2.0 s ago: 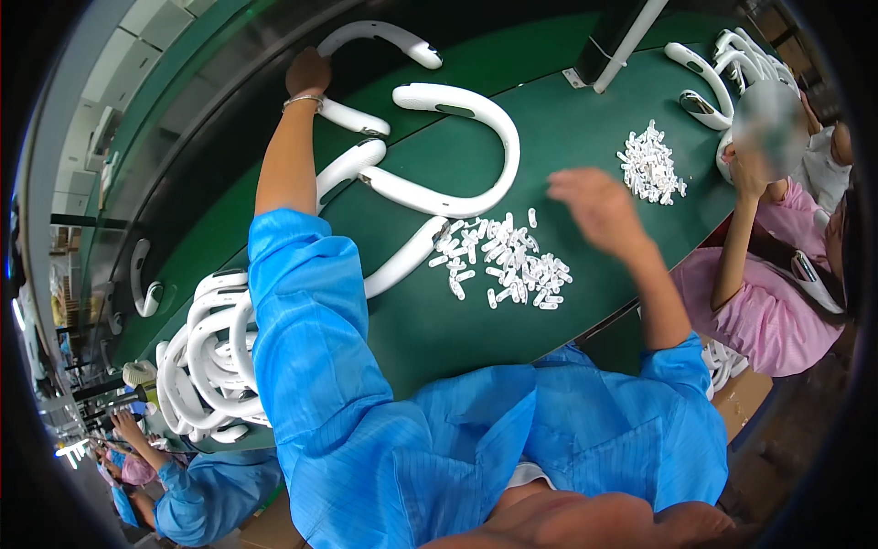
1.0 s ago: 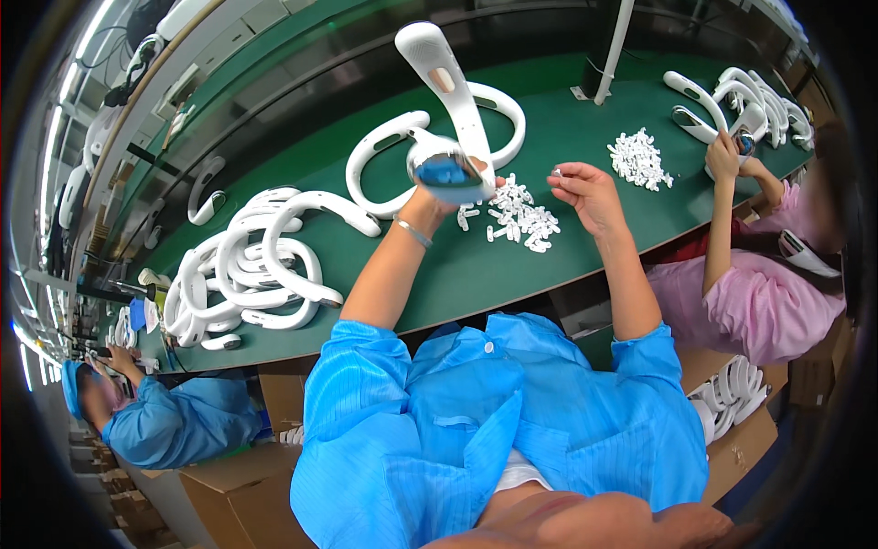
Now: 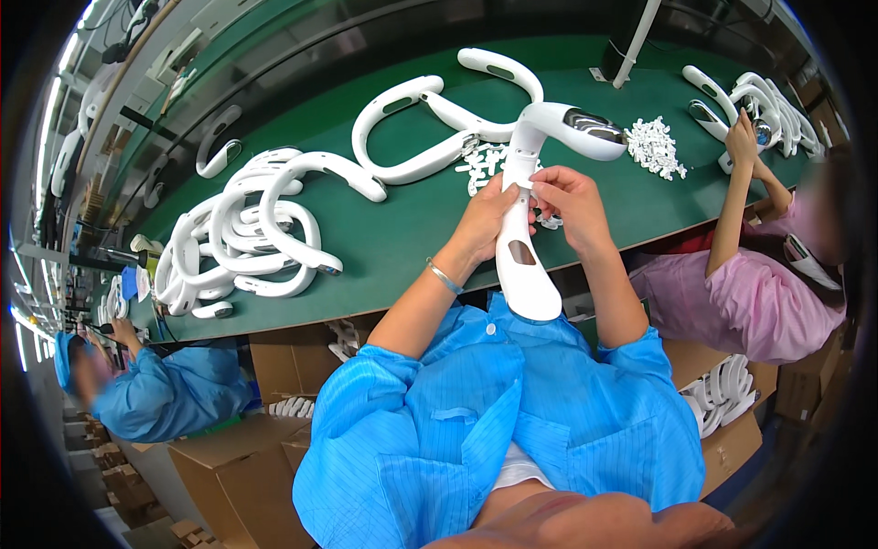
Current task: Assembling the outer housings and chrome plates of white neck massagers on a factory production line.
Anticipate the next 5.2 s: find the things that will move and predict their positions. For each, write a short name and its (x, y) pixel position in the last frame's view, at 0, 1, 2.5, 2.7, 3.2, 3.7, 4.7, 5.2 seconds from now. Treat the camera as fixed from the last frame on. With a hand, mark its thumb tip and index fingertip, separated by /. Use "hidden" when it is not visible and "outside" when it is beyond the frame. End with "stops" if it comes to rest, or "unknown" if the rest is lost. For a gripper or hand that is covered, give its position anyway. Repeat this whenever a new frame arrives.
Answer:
white neck massager with chrome ends: (520, 172) (522, 177) (541, 203) (543, 203) (544, 209) (541, 192) (541, 220) (554, 197)
small white plastic cover: (527, 184) (531, 212) (539, 232) (542, 235) hidden hidden hidden hidden
left hand: (514, 181)/(527, 180) (522, 213)/(514, 172) (536, 240)/(531, 194) (538, 239)/(531, 193) (529, 241)/(529, 210) (533, 230)/(534, 207) (545, 202)/(552, 208) (561, 174)/(564, 180)
right hand: (538, 185)/(533, 181) (547, 209)/(550, 188) (546, 232)/(546, 205) (547, 238)/(549, 209) (582, 200)/(562, 188) (551, 235)/(543, 220) (644, 179)/(641, 169) (648, 158)/(648, 152)

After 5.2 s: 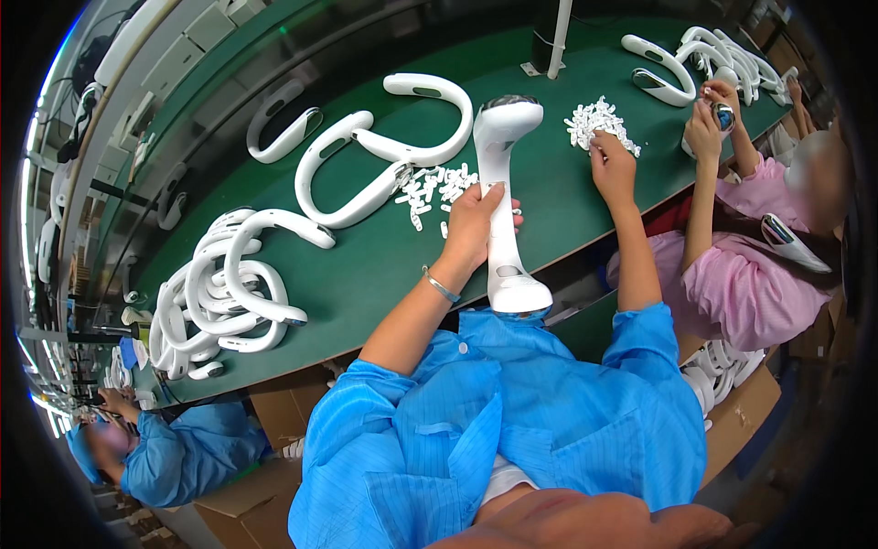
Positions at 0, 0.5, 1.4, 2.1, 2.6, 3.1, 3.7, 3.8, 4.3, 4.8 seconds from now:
white neck massager with chrome ends: (498, 209) (508, 198) (498, 210) (499, 213) (498, 214) (504, 220) (492, 220) (493, 225) (497, 236) (492, 235)
small white plastic cover: hidden (524, 188) (517, 192) (524, 199) hidden hidden hidden hidden hidden (491, 240)
left hand: (500, 185)/(507, 189) (518, 190)/(519, 183) (503, 198)/(499, 189) (503, 206)/(498, 187) (495, 219)/(498, 192) (496, 220)/(502, 200) (499, 220)/(500, 205) (503, 227)/(497, 201) (514, 239)/(508, 212) (511, 238)/(502, 209)
right hand: (595, 144)/(594, 138) (533, 192)/(526, 186) (525, 198)/(519, 187) (523, 204)/(525, 194) (509, 216)/(512, 208) (526, 220)/(530, 201) (512, 218)/(502, 193) (522, 214)/(509, 193) (497, 269)/(499, 208) (496, 241)/(508, 206)

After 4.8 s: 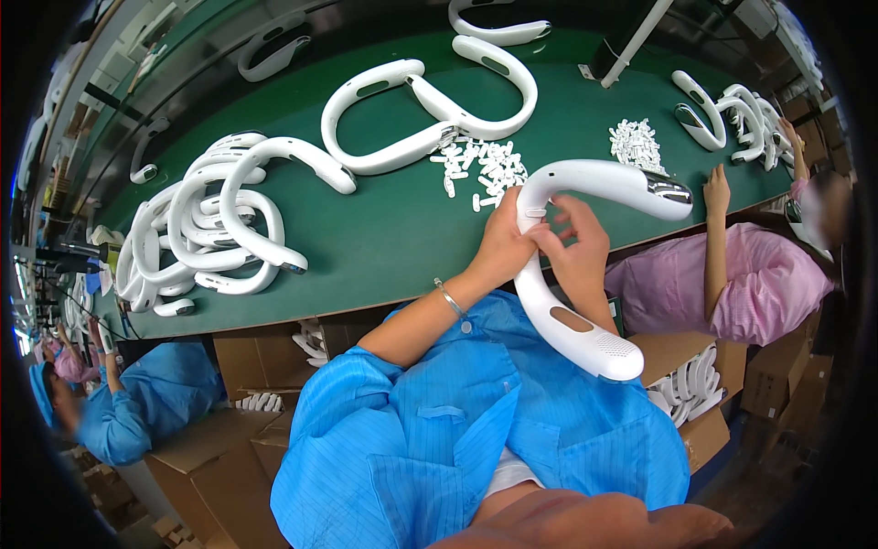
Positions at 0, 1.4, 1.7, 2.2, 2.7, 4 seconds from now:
white neck massager with chrome ends: (531, 220) (516, 222) (497, 202) (500, 204) (521, 208) (526, 225)
small white plastic cover: (532, 224) (519, 227) (599, 162) (603, 155) stops
left hand: (547, 227)/(544, 197) (527, 224)/(527, 191) (518, 215)/(510, 198) (513, 218)/(506, 203) (533, 218)/(531, 197) (535, 231)/(533, 197)
right hand: (538, 226)/(556, 195) (517, 231)/(533, 230) (593, 172)/(605, 181) (624, 150)/(617, 142) (625, 149)/(625, 136) (543, 231)/(543, 219)

